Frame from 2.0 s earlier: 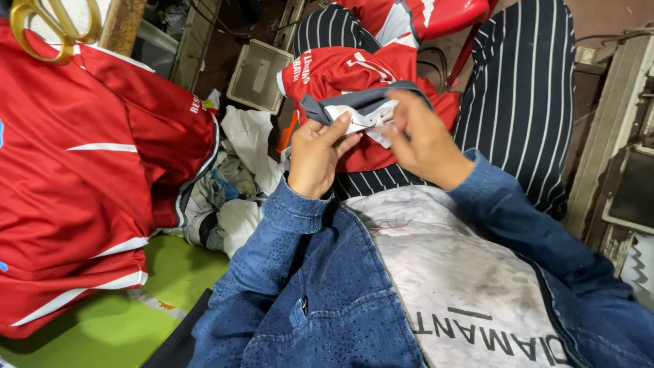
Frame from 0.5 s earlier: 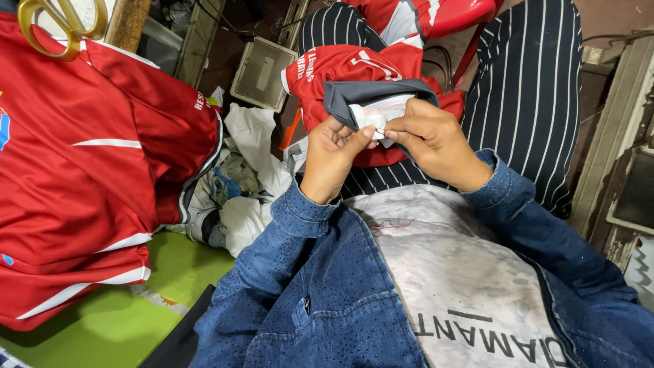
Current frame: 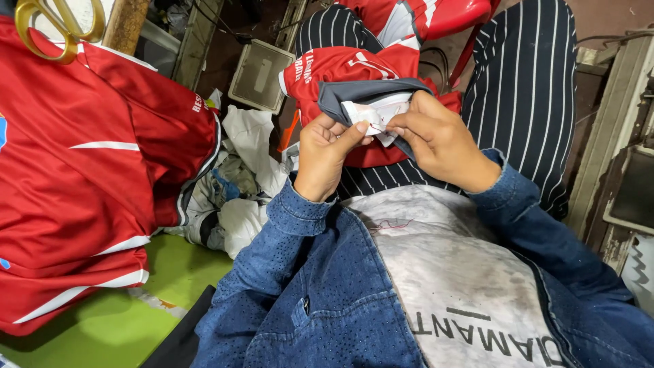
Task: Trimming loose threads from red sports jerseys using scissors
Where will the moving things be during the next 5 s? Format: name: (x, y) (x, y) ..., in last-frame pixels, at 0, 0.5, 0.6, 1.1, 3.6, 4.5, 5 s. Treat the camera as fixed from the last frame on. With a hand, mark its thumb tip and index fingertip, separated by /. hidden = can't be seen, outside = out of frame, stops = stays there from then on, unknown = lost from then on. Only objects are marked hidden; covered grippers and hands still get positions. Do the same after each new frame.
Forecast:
needle with red thread: (380, 122) (397, 113) (395, 113) (387, 123) hidden hidden hidden
left hand: (366, 122)/(361, 110) (360, 121)/(355, 111) (362, 120)/(356, 110) (367, 121)/(352, 108) (335, 102)/(309, 97) (348, 112)/(350, 107) outside
right hand: (394, 125)/(387, 128) (405, 113)/(405, 114) (406, 111)/(405, 114) (399, 125)/(399, 98) unknown

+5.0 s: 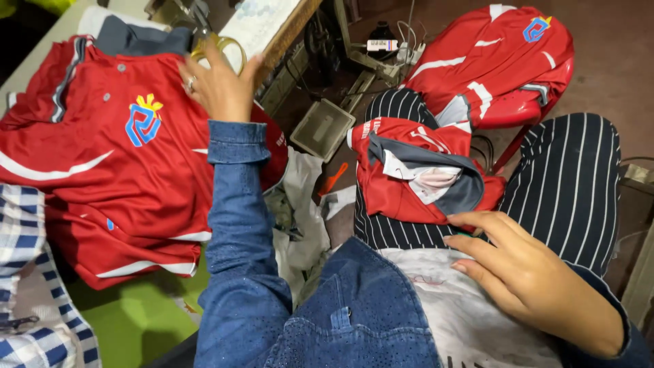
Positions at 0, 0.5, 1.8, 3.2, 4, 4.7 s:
gold-handled scissors: (207, 39) (213, 64) (460, 186) (463, 200) (444, 192) (196, 44)
left hand: (265, 57)/(216, 48) (234, 73)/(223, 91) (395, 174)/(388, 178) (389, 177)/(390, 183) (471, 241)/(457, 172) (235, 59)/(186, 55)
right hand: (460, 270)/(446, 244) (522, 236)/(508, 227) (466, 202)/(455, 214) (463, 212)/(483, 242) (456, 236)/(449, 212) (484, 209)/(481, 204)

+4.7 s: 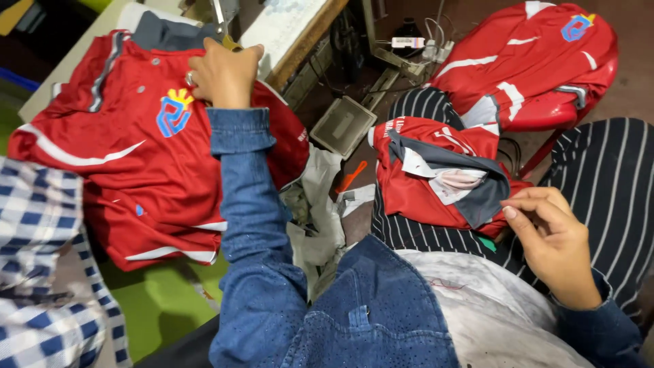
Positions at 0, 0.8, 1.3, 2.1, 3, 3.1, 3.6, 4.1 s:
gold-handled scissors: (225, 36) (335, 94) stops
needle with red thread: hidden (504, 211) (501, 211) (496, 214) (480, 192) (489, 191) (568, 186) (569, 171)
left hand: (261, 52)/(214, 48) (439, 235)/(434, 221) (471, 238)/(464, 220) (473, 220)/(467, 220) (400, 125)/(401, 130) (398, 127)/(397, 130) (433, 186)/(431, 188) (413, 152)/(412, 155)
right hand: (509, 212)/(505, 206) (516, 207)/(514, 207) (514, 205)/(511, 206) (513, 206)/(510, 207) (509, 206)/(501, 202) (526, 200)/(521, 197) (609, 184)/(610, 186) outside

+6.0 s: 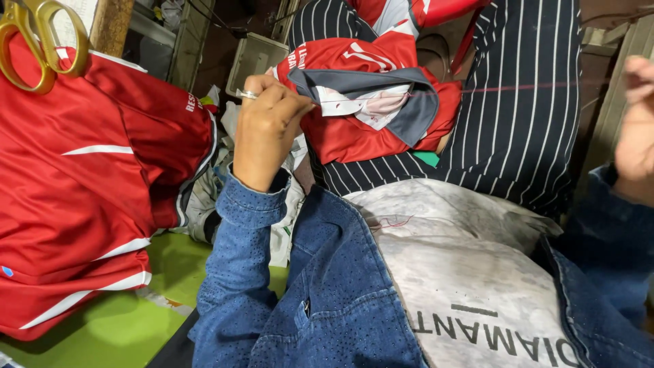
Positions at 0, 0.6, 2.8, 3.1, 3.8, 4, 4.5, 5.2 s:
red jersey with gray collar: (368, 98) (368, 98) (435, 69) (378, 109) (376, 119) (373, 111) (373, 107) (378, 101)
needle with red thread: (490, 90) (483, 131) hidden hidden hidden hidden hidden hidden
left hand: (313, 102)/(307, 103) (312, 104)/(300, 123) (355, 117)/(326, 97) (298, 99)/(273, 85) (336, 81)/(330, 90) (343, 64)/(336, 73) (354, 53)/(356, 54) (362, 55)/(362, 59)

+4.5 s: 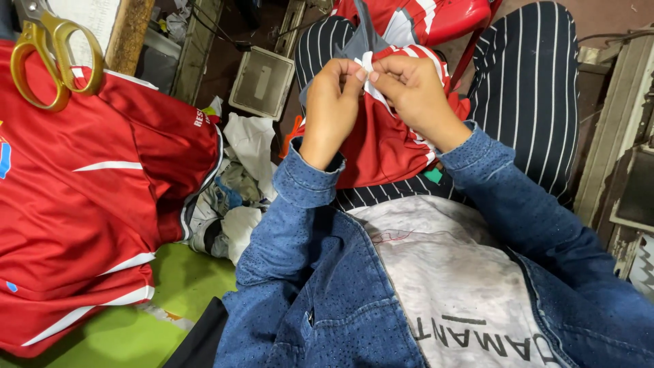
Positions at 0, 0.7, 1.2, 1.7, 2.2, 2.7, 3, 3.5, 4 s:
left hand: (361, 72)/(362, 73) (369, 75)/(369, 78) (365, 84)/(358, 81) (356, 74)/(356, 78) (361, 73)/(366, 77) (361, 77)/(365, 79) (360, 80)/(359, 79) (371, 88)/(357, 76) (382, 96)/(360, 76)
right hand: (370, 75)/(371, 84) (375, 84)/(385, 84) (361, 113)/(361, 93) (365, 104)/(360, 89) (366, 99)/(369, 88) (369, 100)/(371, 90) (366, 101)/(369, 91) (373, 95)/(376, 84) (387, 81)/(388, 79)

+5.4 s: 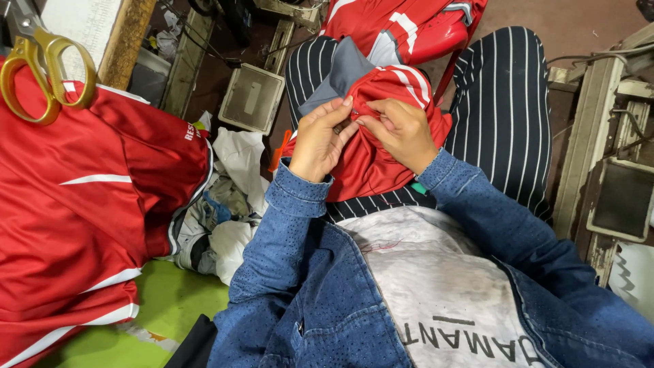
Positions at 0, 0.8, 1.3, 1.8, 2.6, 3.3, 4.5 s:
left hand: (349, 97)/(346, 100) (356, 101)/(347, 102) (356, 98)/(343, 99) (364, 104)/(349, 102) (376, 119)/(354, 100) (371, 109)/(356, 101) (367, 107)/(351, 100)
right hand: (362, 116)/(367, 105) (368, 117)/(375, 114) (370, 116)/(376, 112) (369, 119)/(374, 114) (376, 103)/(379, 111) (377, 101)/(379, 109) (377, 117)/(379, 116)

